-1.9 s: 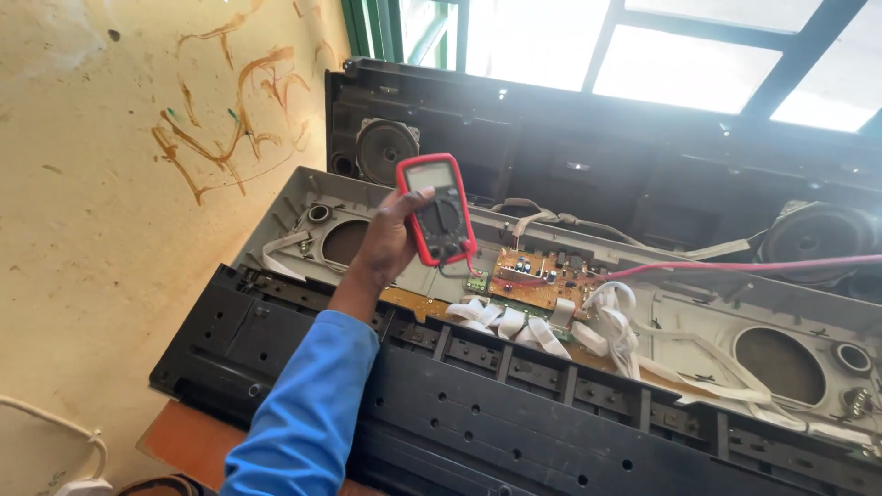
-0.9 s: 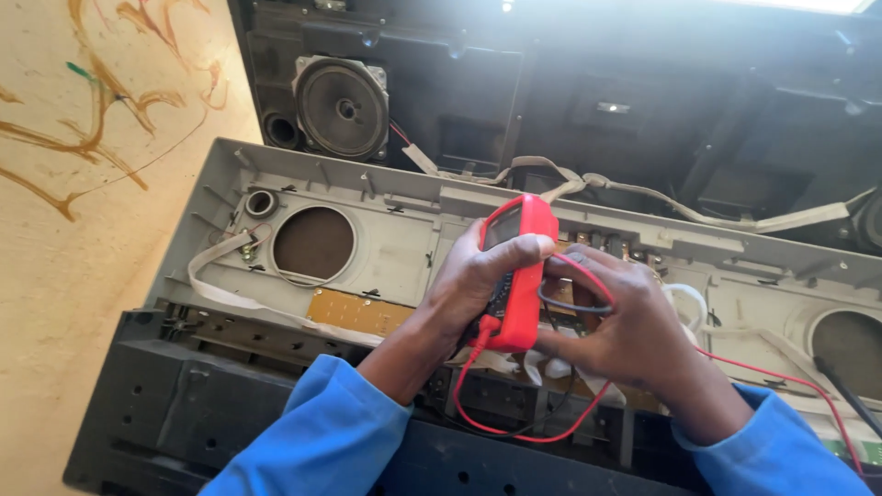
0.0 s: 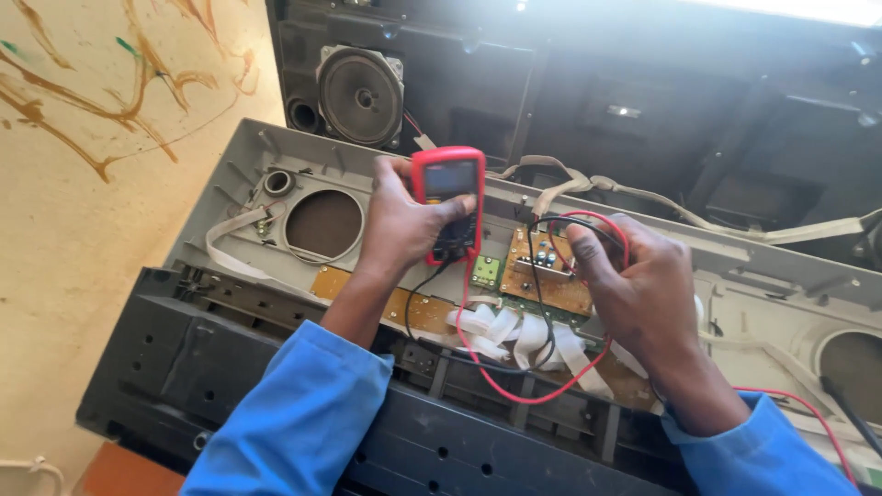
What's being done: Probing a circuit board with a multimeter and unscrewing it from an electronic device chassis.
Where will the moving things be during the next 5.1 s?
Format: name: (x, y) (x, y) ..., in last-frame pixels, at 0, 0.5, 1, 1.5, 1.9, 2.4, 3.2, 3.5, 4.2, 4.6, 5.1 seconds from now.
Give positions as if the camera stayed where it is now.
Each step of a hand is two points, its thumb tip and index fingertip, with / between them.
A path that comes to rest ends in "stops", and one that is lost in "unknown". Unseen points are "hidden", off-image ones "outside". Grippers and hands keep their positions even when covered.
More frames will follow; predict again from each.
red digital multimeter: (448, 204) (431, 209) (432, 203) (412, 200) (412, 197) (412, 198) (401, 206) (391, 208) (393, 206) (396, 212) (393, 215)
red test probe with lead: (617, 237) (582, 259) (440, 236) (433, 231) (421, 239) (425, 254) (556, 265) (591, 347) (688, 383) (715, 363) (702, 389)
black test probe with lead: (848, 406) (848, 406) (848, 406) (848, 406) hidden hidden (520, 253) (719, 397) (719, 397) (717, 402) (670, 398)
left hand: (471, 207)/(416, 173) (437, 178)/(429, 148) (422, 166)/(427, 148) (396, 162)/(399, 143) (396, 173)/(404, 150) (395, 174)/(406, 157) (388, 181)/(400, 156) (389, 204)/(386, 155) (386, 205)/(388, 153) (388, 213)/(393, 167) (390, 216)/(393, 166)
right hand: (574, 233)/(577, 257) (536, 264)/(543, 262) (431, 244)/(436, 228) (419, 238)/(423, 214) (412, 238)/(407, 216) (437, 229)/(397, 222) (547, 273)/(543, 227) (629, 327)/(639, 265) (719, 400)/(706, 412) (743, 377)/(719, 372) (685, 408)/(670, 392)

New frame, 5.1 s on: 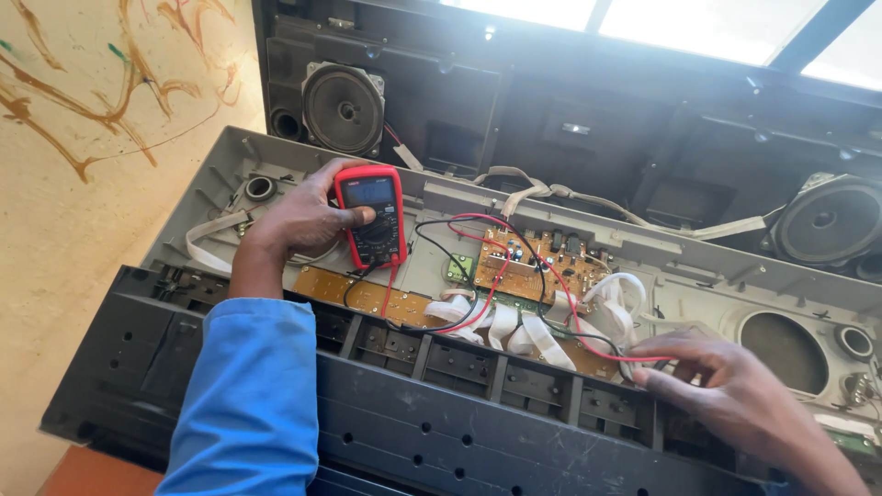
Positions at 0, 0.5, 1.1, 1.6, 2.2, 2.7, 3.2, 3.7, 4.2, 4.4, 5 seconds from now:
red test probe with lead: (648, 360) (626, 327) (727, 403) (785, 326) (627, 410) (509, 295) (493, 335) (520, 305) (525, 315) (523, 302) (521, 327)
black test probe with lead: (620, 358) (601, 320) (706, 321) (446, 356) (434, 315) (506, 278) (572, 245) (549, 275) (554, 286) (568, 290) (590, 285)
left hand: (371, 213)/(372, 169) (364, 164)/(325, 123) (627, 419)/(631, 437) (641, 405)/(665, 416) (622, 384)/(596, 382) (551, 255)/(542, 250) (506, 294)/(517, 294) (519, 310)/(520, 290) (521, 320)/(520, 307) (533, 299)/(521, 295) (541, 306)/(529, 293)
right hand: (634, 375)/(621, 365) (653, 340)/(644, 371) (723, 324)/(730, 291) (786, 314)/(792, 322) (648, 422)/(646, 417) unknown

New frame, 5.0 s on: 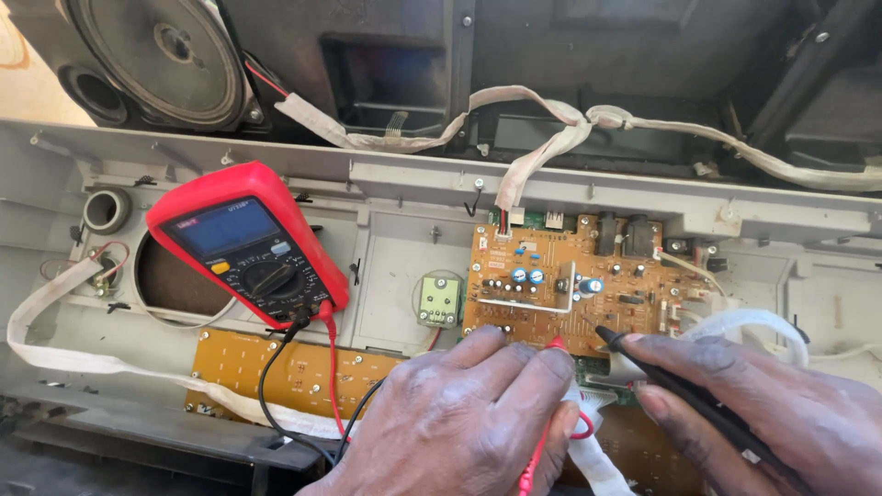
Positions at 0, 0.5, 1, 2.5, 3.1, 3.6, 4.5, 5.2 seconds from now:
red test probe with lead: (547, 406) (553, 403) (554, 397) (534, 375) (544, 358) (515, 407) outside (202, 328)
black test probe with lead: (696, 398) (675, 406) (666, 406) (759, 359) (730, 369) (729, 370) outside (204, 372)
white ribbon cable with connector: (751, 317) (751, 317) (751, 317) (751, 317) (751, 317) (751, 317) (751, 317) (710, 330)
left hand: (582, 408)/(557, 367) (582, 417)/(562, 368) (579, 422)/(560, 381) (566, 394)/(538, 362) (568, 405)/(546, 358) (554, 416)/(536, 355) outside/(426, 466) (206, 400)/(185, 268)
right hand: (652, 397)/(634, 337) (632, 409)/(615, 340) (626, 414)/(612, 344) (707, 341)/(684, 312) (682, 363)/(673, 320) (674, 361)/(669, 319) outside (644, 358)/(642, 348)

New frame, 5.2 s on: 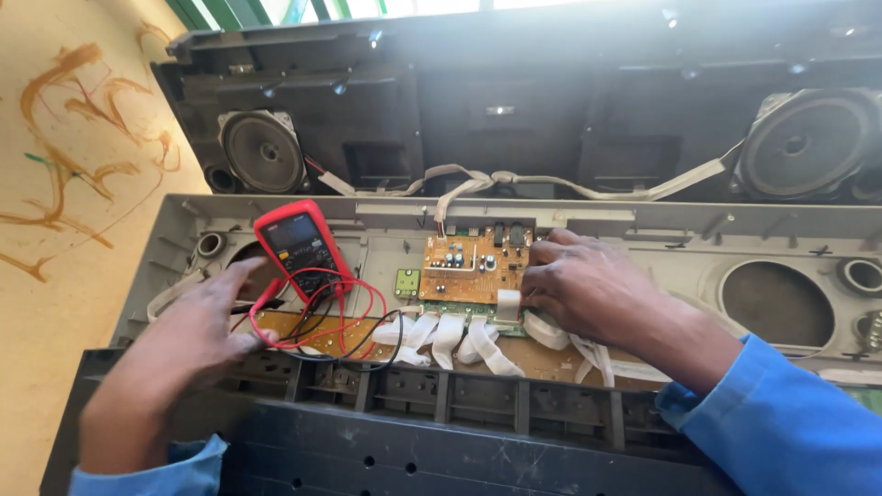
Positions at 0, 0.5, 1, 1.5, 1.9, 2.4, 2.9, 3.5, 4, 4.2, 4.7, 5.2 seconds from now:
red test probe with lead: (269, 296) (252, 308) stops
black test probe with lead: (269, 317) (240, 323) stops
white ribbon cable with connector: (555, 276) (549, 287) (534, 296) (535, 292) (598, 285) (569, 292) (558, 281) (559, 283) stops
left hand: (268, 334)/(266, 258) (466, 273)/(481, 258) (515, 288)/(512, 299) (521, 291)/(511, 300) (513, 292)/(507, 306) (519, 289)/(514, 293) (525, 289)/(514, 290) (540, 290)/(529, 286) (528, 282)/(532, 280) (529, 284)/(531, 280) (534, 288)/(545, 283) (542, 297)/(544, 288)
right hand: (524, 298)/(528, 298) (534, 287)/(540, 288) (541, 301)/(534, 291) (533, 285)/(540, 292) (563, 245)/(575, 248) (562, 280)/(563, 277) (555, 289)/(553, 282) (571, 288)/(576, 287) (578, 287)/(585, 289) (573, 287)/(576, 289) (568, 287)/(574, 286) (569, 288)/(571, 284)

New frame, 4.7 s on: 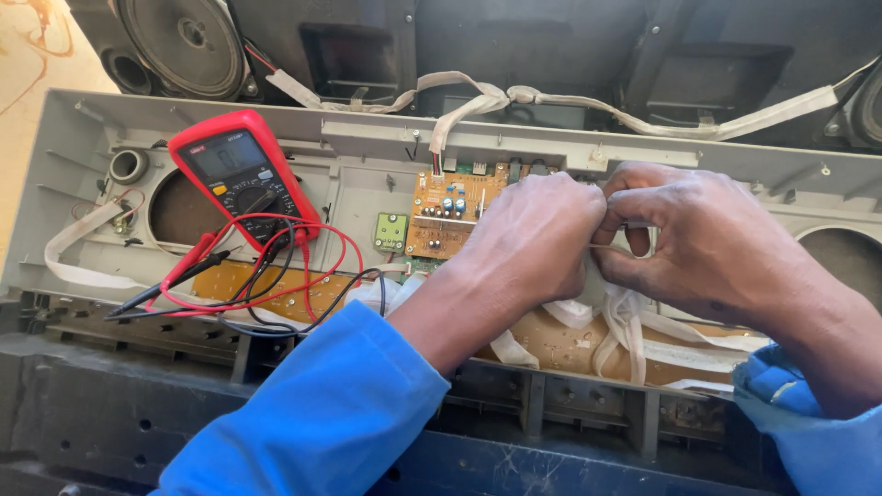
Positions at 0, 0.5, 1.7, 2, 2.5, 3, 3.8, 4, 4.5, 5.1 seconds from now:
white ribbon cable with connector: (599, 249) (601, 254) (604, 228) (619, 234) (616, 226) (617, 226) (616, 242) (611, 244) (613, 239) (633, 222)
left hand: (558, 251)/(571, 246) (567, 263)/(570, 252) (541, 256)/(565, 232) (544, 251)/(569, 235) (570, 232)/(590, 244) (599, 235)/(595, 248) (579, 228)/(586, 220) (568, 238)/(549, 230) (574, 232)/(559, 224) (596, 238)/(595, 209)
right hand: (606, 256)/(612, 254) (607, 257)/(608, 251) (599, 214)/(595, 231) (601, 228)/(610, 218) (614, 224)/(645, 223) (614, 223)/(635, 228) (597, 250)/(630, 249) (596, 254)/(597, 229) (604, 249)/(594, 248) (605, 237)/(593, 244)

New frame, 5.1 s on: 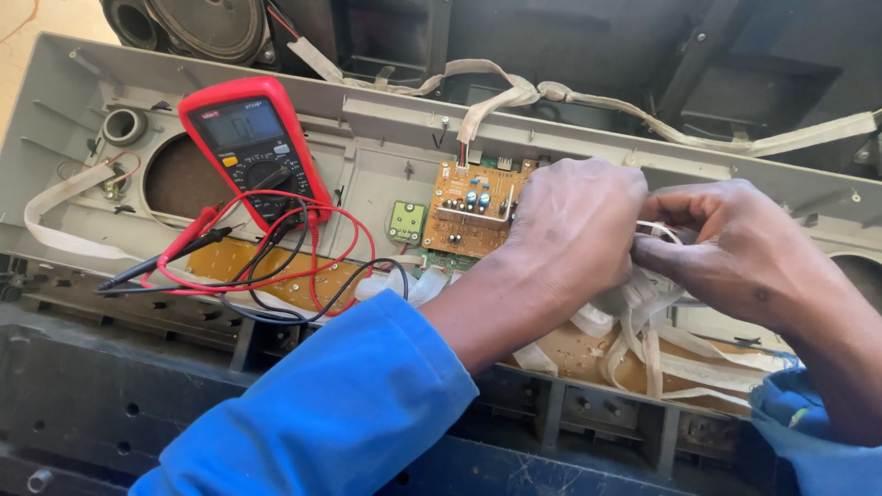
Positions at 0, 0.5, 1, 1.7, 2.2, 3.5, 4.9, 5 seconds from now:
white ribbon cable with connector: (657, 230) (669, 234) (630, 240) (611, 250) (620, 248) (656, 244) (621, 202) (623, 202)
left hand: (615, 243)/(615, 214) (602, 240)/(617, 240) (557, 232)/(580, 223) (555, 226)/(573, 216) (563, 227)/(580, 212) (632, 235)/(617, 254) (565, 286)/(568, 300) (565, 286)/(567, 299)
right hand: (630, 243)/(614, 248) (631, 248)/(611, 242) (611, 257)/(597, 224) (593, 259)/(602, 221) (604, 252)/(626, 234) (629, 251)/(657, 246) (614, 217)/(648, 252) (617, 219)/(652, 251)

